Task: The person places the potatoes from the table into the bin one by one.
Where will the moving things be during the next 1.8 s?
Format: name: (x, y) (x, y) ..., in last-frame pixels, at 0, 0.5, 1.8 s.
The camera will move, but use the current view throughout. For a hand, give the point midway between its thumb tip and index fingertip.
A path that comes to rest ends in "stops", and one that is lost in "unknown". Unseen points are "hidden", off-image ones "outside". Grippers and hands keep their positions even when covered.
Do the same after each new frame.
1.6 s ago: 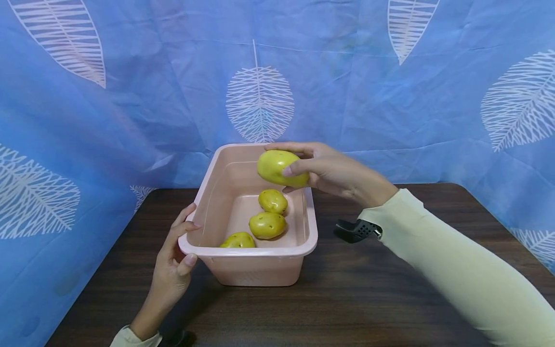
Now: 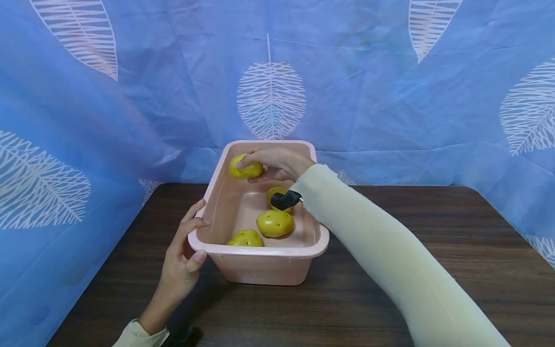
yellow potato: (245, 167) (239, 176) (265, 208)
right hand: (247, 166) (250, 168) (301, 163)

